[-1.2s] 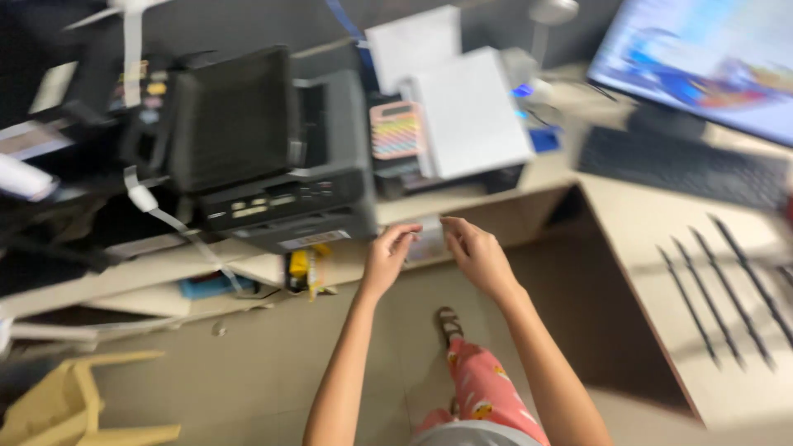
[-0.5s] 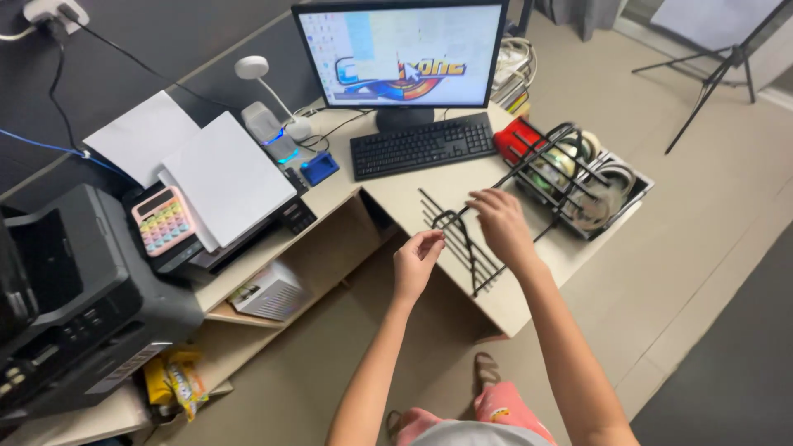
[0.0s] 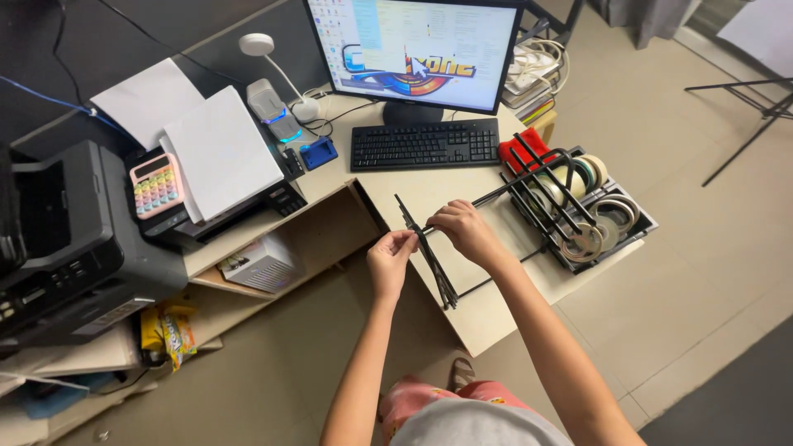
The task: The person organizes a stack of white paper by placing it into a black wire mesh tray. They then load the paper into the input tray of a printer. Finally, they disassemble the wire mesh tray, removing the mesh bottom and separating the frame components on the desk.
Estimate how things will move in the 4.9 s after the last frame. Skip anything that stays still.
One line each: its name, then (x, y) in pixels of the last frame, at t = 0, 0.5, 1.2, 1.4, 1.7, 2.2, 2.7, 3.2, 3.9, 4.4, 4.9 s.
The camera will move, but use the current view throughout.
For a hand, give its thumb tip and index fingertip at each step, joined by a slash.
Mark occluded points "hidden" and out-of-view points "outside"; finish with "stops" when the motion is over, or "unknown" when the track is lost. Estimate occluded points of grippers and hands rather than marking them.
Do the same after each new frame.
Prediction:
left hand: (414, 235)/(415, 233) (414, 235)/(416, 242) (415, 230)/(415, 245) (411, 230)/(421, 243) (412, 233)/(417, 243) (416, 232)/(417, 238) (418, 233)/(416, 238) (414, 228)/(423, 241) (414, 230)/(425, 242) (421, 231)/(418, 244) (419, 234)/(426, 244)

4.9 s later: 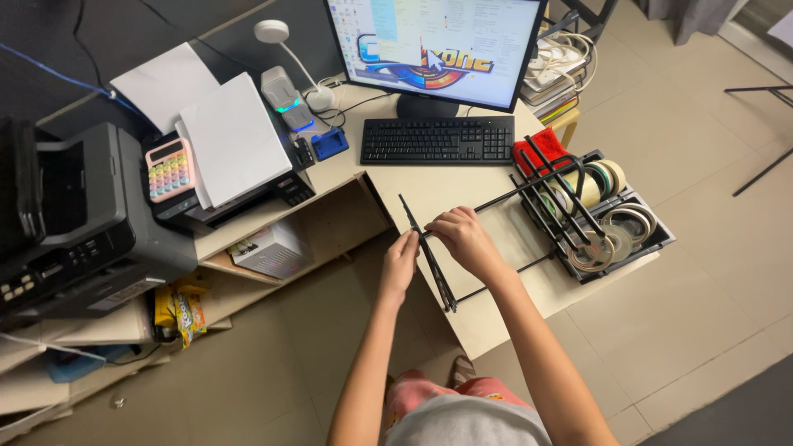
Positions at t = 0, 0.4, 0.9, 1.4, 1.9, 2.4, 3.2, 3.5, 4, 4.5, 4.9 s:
black wire rack frame: (493, 228) (486, 226) (460, 197) (457, 193) (458, 187) (439, 190) (461, 219) (475, 230) (480, 235) (483, 235) (488, 234)
left hand: (414, 234)/(421, 245) (412, 216)/(413, 220) (418, 224)/(418, 224) (427, 213)/(423, 215) (428, 211)/(424, 213) (389, 229)/(389, 228) (398, 241)/(396, 248) (411, 244)/(414, 258) (409, 246)/(410, 251) stops
right hand: (433, 235)/(430, 229) (428, 228)/(427, 222) (405, 230)/(409, 235) (407, 223)/(397, 221) (416, 223)/(399, 227) (425, 216)/(421, 198) (408, 243)/(403, 234) (418, 245)/(416, 240) stops

